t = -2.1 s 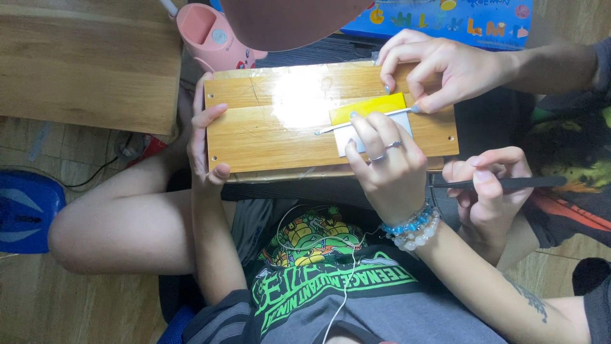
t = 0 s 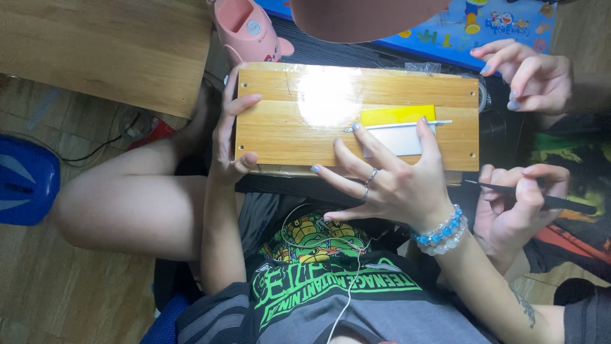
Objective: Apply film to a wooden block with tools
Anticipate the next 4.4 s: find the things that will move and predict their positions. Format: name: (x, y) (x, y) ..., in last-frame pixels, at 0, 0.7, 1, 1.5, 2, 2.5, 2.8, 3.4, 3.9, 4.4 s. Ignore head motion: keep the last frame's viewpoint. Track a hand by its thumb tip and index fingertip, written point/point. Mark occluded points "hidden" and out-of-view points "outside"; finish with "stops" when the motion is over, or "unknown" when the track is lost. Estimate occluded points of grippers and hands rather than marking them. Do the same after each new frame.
left hand: (253, 154)/(259, 101) (255, 154)/(260, 100) (254, 154)/(259, 101) (254, 155)/(258, 103) (350, 144)/(356, 136) (428, 111)/(451, 122) (429, 109)/(450, 119) (438, 104)/(447, 121) (429, 100)/(443, 121) (451, 107)/(436, 118)
right hand: (407, 135)/(364, 117) (413, 163)/(346, 128) (434, 112)/(346, 128) (559, 186)/(513, 179) (507, 183)/(512, 177) (510, 182)/(514, 182) (509, 183)/(514, 183) (508, 181)/(510, 182) (506, 182)/(507, 182) (506, 182)/(503, 182)

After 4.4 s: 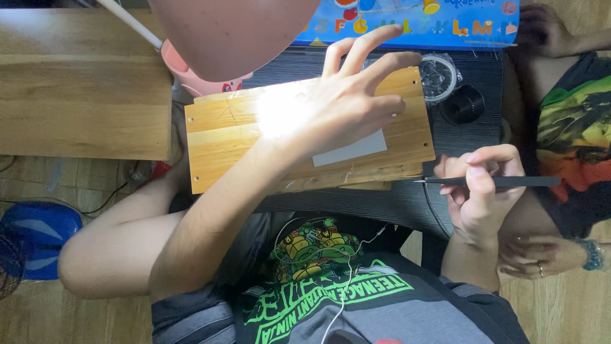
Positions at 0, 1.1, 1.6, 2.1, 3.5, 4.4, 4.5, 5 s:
left hand: (392, 99)/(376, 113) (381, 111)/(367, 124) (321, 105)/(318, 131) (281, 131)/(288, 145) (286, 157)/(281, 155) (305, 127)/(300, 141) (315, 130)/(308, 143) (319, 135)/(312, 150)

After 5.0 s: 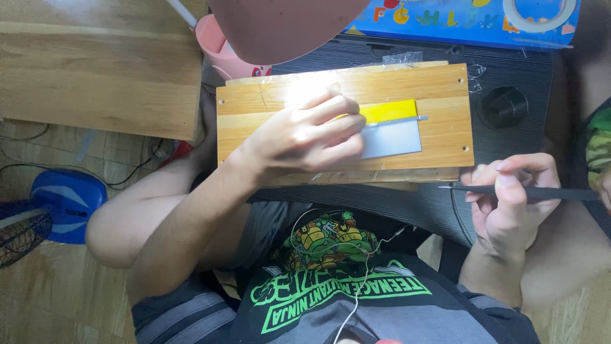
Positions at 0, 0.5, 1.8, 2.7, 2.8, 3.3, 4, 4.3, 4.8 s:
left hand: (355, 127)/(346, 141) (370, 129)/(380, 123) (416, 101)/(411, 116) (419, 96)/(415, 122) (425, 99)/(417, 123) (415, 99)/(420, 112) (442, 109)/(470, 109) (457, 106)/(475, 103) (363, 113)/(392, 116)

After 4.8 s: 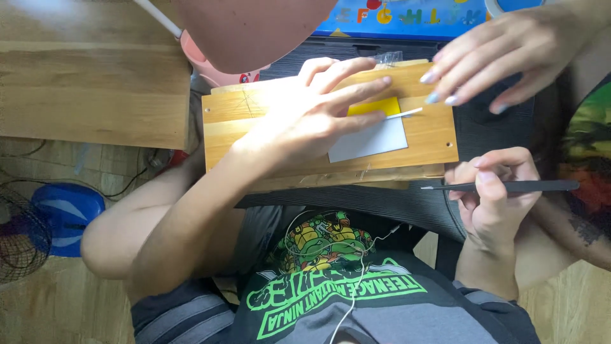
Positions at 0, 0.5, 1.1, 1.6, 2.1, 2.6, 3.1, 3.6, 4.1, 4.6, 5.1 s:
wooden board: (328, 124) (328, 124) (328, 124) (328, 124) (325, 110) (323, 121) stops
left hand: (348, 115)/(376, 117) (367, 110)/(386, 117) (382, 109)/(411, 107) (405, 99)/(434, 82) (385, 99)/(420, 104) (399, 117)/(398, 131) (389, 112)/(402, 119) (388, 103)/(403, 113) (377, 102)/(386, 124) (379, 97)/(380, 127) (400, 105)/(384, 132)

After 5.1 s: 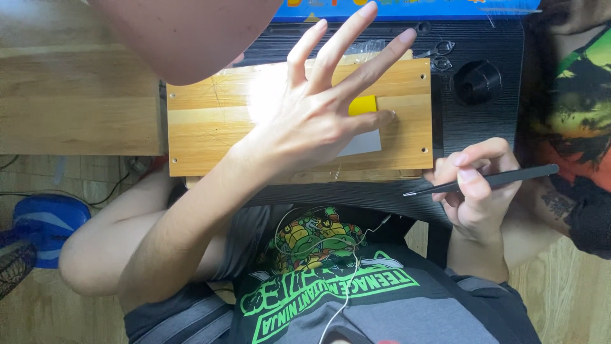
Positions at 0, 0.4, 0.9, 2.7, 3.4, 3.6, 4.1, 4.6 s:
black tweezers: (483, 182) (481, 179) (477, 179) (554, 184) (459, 119) (440, 106) (385, 68) (385, 68)
left hand: (381, 96)/(366, 127) (384, 103)/(380, 122) (371, 99)/(395, 114) (389, 125)/(380, 122) (374, 115)/(381, 117) (362, 111)/(378, 108) (261, 216)/(249, 235) (221, 206)/(223, 197)
right hand: (460, 164)/(461, 165) (460, 164)/(462, 165) (460, 163)/(462, 163) (584, 173)/(574, 170) (500, 153)/(477, 144) (457, 131)/(409, 131) (412, 136)/(366, 153) (395, 157)/(309, 186)

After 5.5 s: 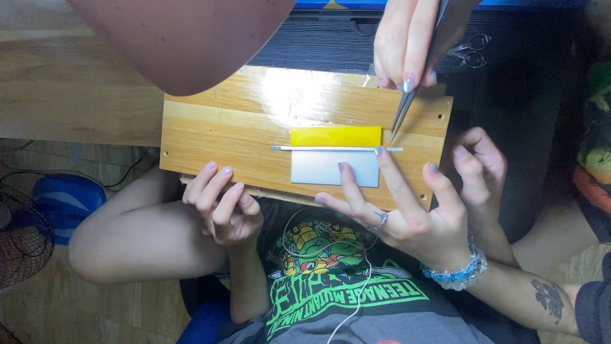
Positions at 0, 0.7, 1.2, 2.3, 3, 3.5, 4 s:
left hand: (240, 195)/(239, 190) (240, 196)/(239, 190) (239, 195)/(240, 191) (240, 197)/(240, 191) (237, 195)/(242, 199) (280, 191)/(291, 185) (308, 207)/(318, 204)
right hand: (354, 190)/(318, 187) (364, 189)/(318, 190) (357, 189)/(318, 189) (385, 183)/(318, 194) (427, 175)/(350, 181) (431, 177)/(327, 201) outside/(449, 333)

